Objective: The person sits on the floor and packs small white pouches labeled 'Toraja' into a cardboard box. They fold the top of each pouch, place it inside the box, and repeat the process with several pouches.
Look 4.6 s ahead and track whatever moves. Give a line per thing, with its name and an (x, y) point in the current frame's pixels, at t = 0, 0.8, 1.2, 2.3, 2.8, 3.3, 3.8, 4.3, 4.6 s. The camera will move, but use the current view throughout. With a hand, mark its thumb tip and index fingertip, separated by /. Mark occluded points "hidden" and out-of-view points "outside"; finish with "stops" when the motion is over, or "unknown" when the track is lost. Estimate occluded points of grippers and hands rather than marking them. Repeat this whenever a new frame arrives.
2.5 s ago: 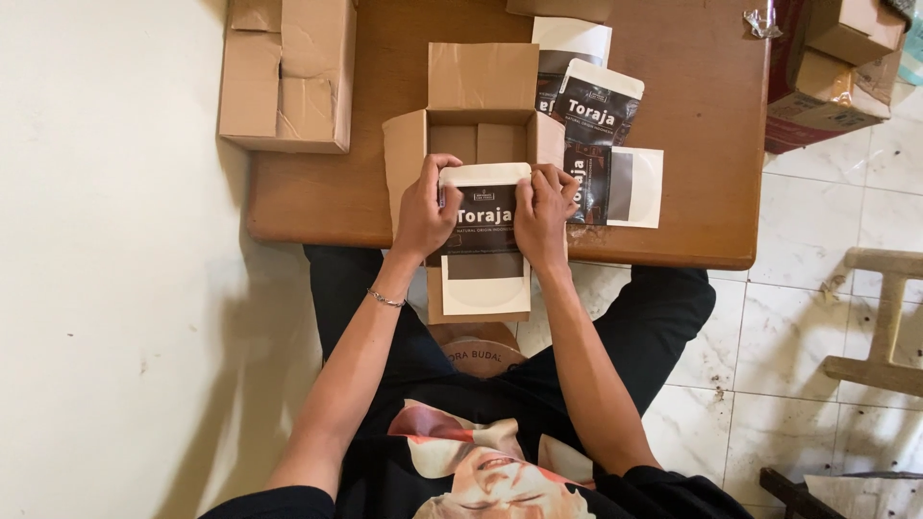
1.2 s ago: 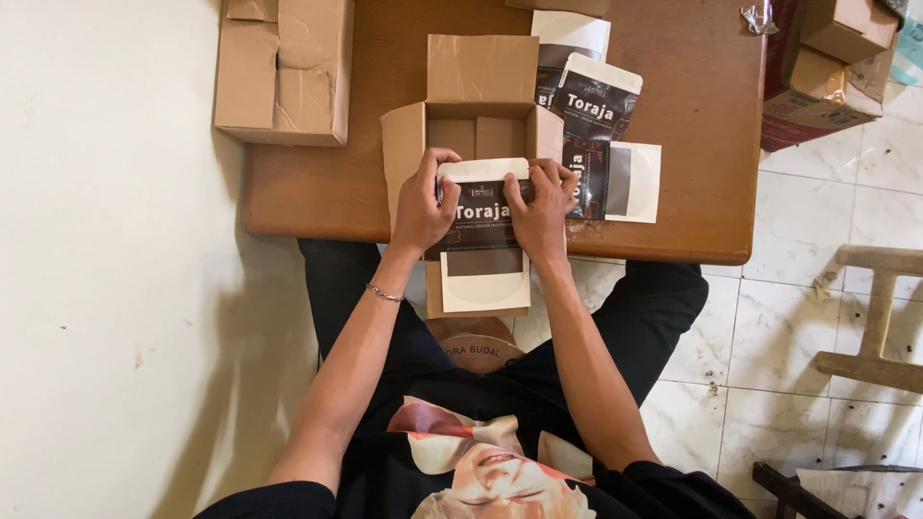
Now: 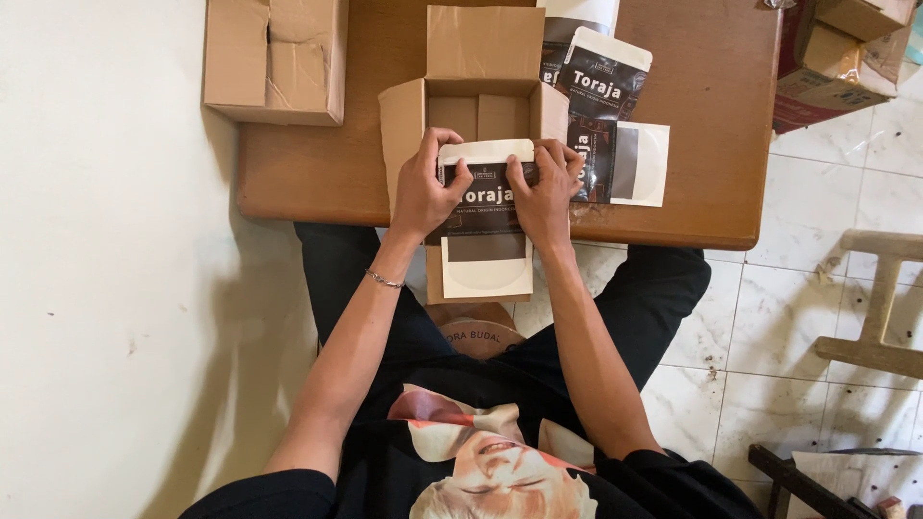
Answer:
right hand: (514, 159)/(522, 173) (523, 158)/(523, 174) (517, 161)/(526, 177) (508, 158)/(524, 172) (515, 155)/(530, 170) (528, 156)/(530, 174) (524, 167)/(529, 182) (529, 172)/(529, 179) (531, 164)/(529, 184)

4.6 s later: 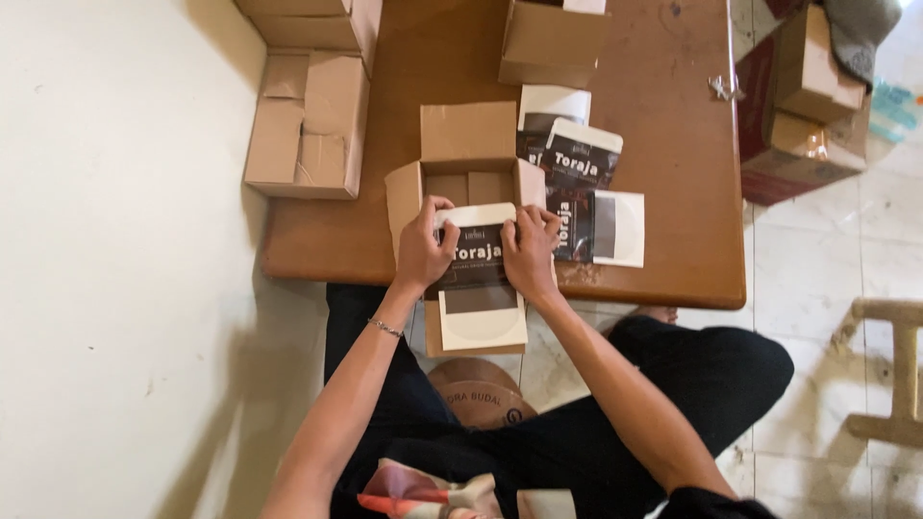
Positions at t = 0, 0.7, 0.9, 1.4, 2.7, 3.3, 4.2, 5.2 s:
right hand: (510, 219)/(509, 236) (502, 218)/(511, 228) (491, 222)/(507, 216) (492, 214)/(499, 214) (478, 225)/(498, 216) (480, 225)/(497, 217) (493, 224)/(499, 220) (483, 224)/(500, 220)

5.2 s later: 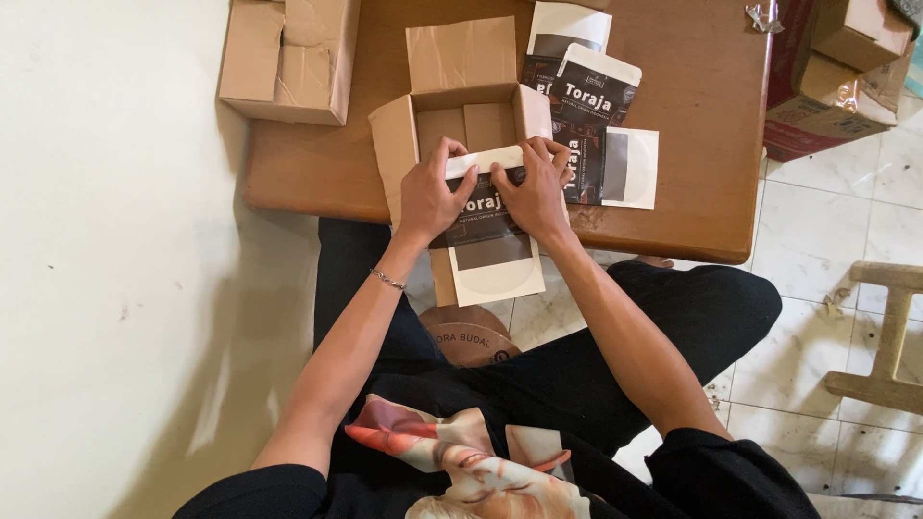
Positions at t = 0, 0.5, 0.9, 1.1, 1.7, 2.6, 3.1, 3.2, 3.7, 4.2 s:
white Toraja pouch with dark label: (490, 225) (490, 226) (488, 229) (490, 223) (487, 223) (486, 221) (487, 223) (491, 222) (490, 221) (514, 236)
left hand: (478, 171)/(462, 157) (474, 166)/(463, 158) (463, 179)/(460, 166) (469, 173)/(460, 159) (470, 175)/(456, 159) (440, 181)/(454, 157) (439, 181)/(454, 157) (435, 181)/(451, 157) (457, 175)/(458, 146) (521, 217)/(494, 152)
right hand: (493, 169)/(510, 166) (499, 170)/(508, 162) (501, 180)/(507, 167) (490, 169)/(509, 159) (480, 172)/(508, 150) (501, 164)/(507, 162) (501, 166)/(505, 159) (516, 159)/(506, 154) (519, 149)/(514, 126) (530, 160)/(517, 144)

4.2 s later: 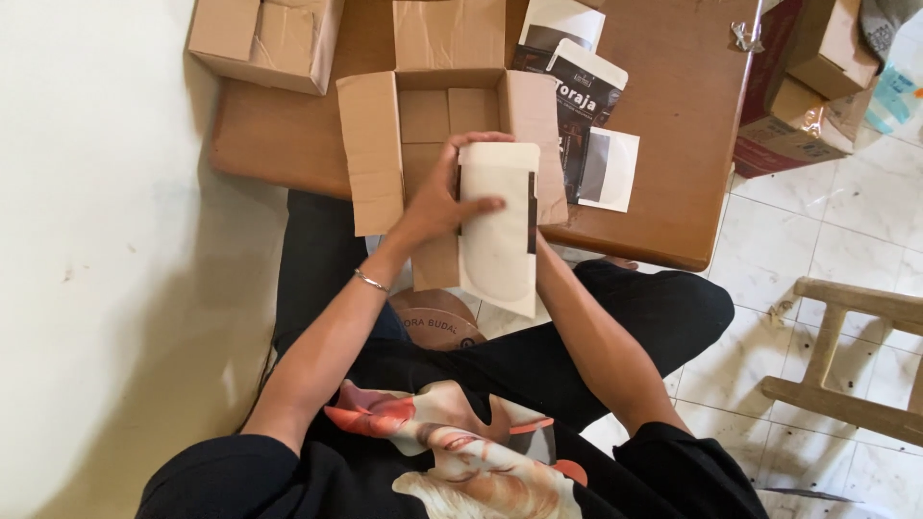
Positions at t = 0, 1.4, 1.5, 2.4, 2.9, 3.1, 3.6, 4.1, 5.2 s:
white Toraja pouch with dark label: (498, 225) (454, 184) (459, 186) (463, 192) stops
open cardboard box: (446, 148) (439, 134) (441, 133) stops
left hand: (508, 205)/(485, 137) (426, 118)/(427, 112) (427, 130)/(426, 119) (424, 142)/(420, 130) (432, 144)/(423, 130) (424, 140)/(422, 128) (431, 143)/(422, 130) (443, 142)/(426, 127) (454, 147)/(437, 131)
right hand: (519, 150)/(507, 132) (500, 119)/(495, 139) (500, 121)/(495, 136) (505, 148)/(497, 115) (499, 141)/(496, 114) (507, 137)/(495, 115) (501, 142)/(491, 117) (481, 145)/(484, 115) (468, 149)/(475, 121)

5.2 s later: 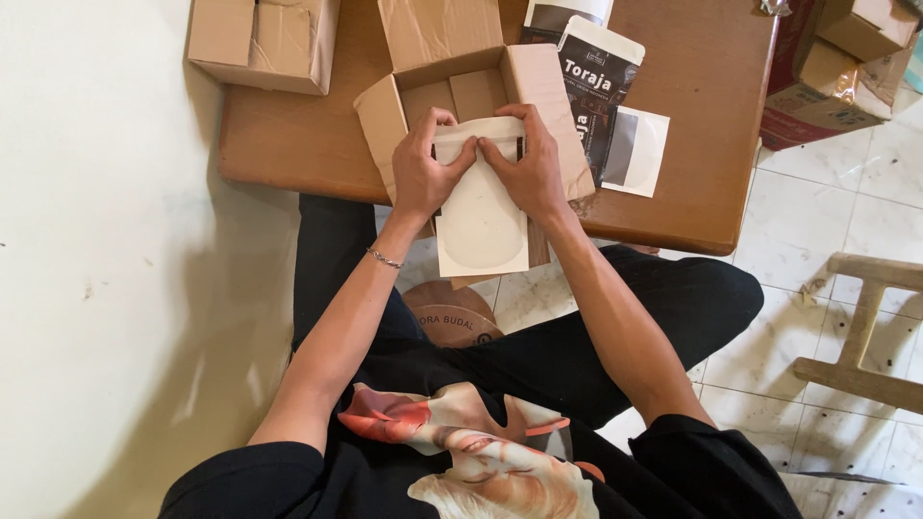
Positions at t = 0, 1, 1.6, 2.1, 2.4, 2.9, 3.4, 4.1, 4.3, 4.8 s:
left hand: (474, 142)/(456, 127) (477, 141)/(452, 129) (455, 144)/(451, 129) (456, 146)/(454, 134) (452, 149)/(454, 135) (454, 145)/(453, 133) (479, 144)/(453, 131) (463, 147)/(453, 133) (452, 146)/(452, 133) (447, 151)/(452, 134)
right hand: (489, 144)/(496, 115) (486, 144)/(497, 115) (499, 147)/(496, 116) (492, 154)/(492, 124) (507, 151)/(493, 114) (514, 143)/(503, 111) (485, 146)/(503, 119) (503, 142)/(498, 121) (510, 142)/(500, 121) (513, 144)/(498, 122)

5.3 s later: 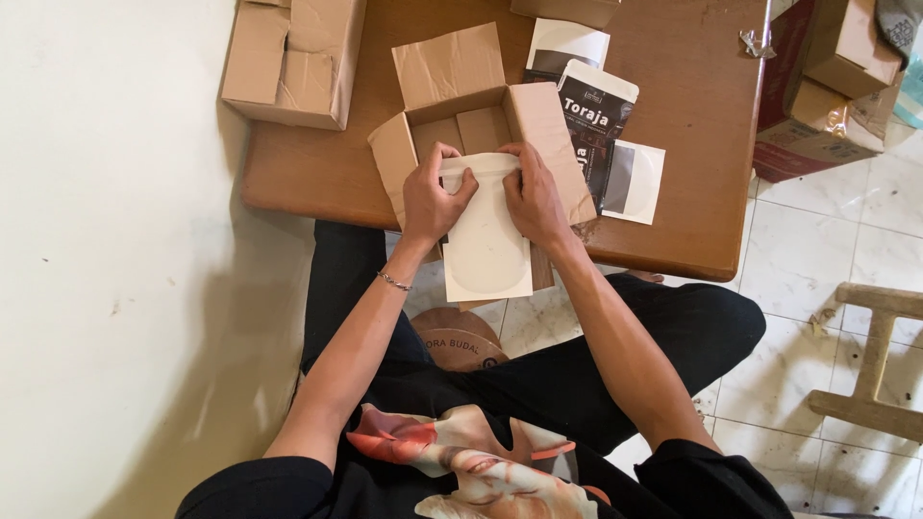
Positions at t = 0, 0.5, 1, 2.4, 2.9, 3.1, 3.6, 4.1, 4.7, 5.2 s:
white Toraja pouch with dark label: (485, 226) (484, 225) (484, 226) (484, 220) (484, 220) (484, 218) (484, 221) (490, 211) (518, 215) (512, 198)
left hand: (472, 176)/(458, 162) (462, 172)/(458, 162) (455, 176)/(459, 162) (452, 171)/(457, 159) (474, 169)/(458, 156) (473, 166)/(455, 155) (482, 165)/(461, 152) (458, 148)/(475, 144) (483, 168)/(500, 134) (504, 181)/(499, 125)
right hand: (515, 174)/(501, 153) (502, 174)/(500, 152) (496, 177)/(498, 153) (513, 163)/(497, 145) (493, 171)/(505, 143) (506, 165)/(512, 134) (495, 168)/(514, 145) (524, 152)/(540, 140) (510, 174)/(497, 138) (539, 165)/(537, 161)

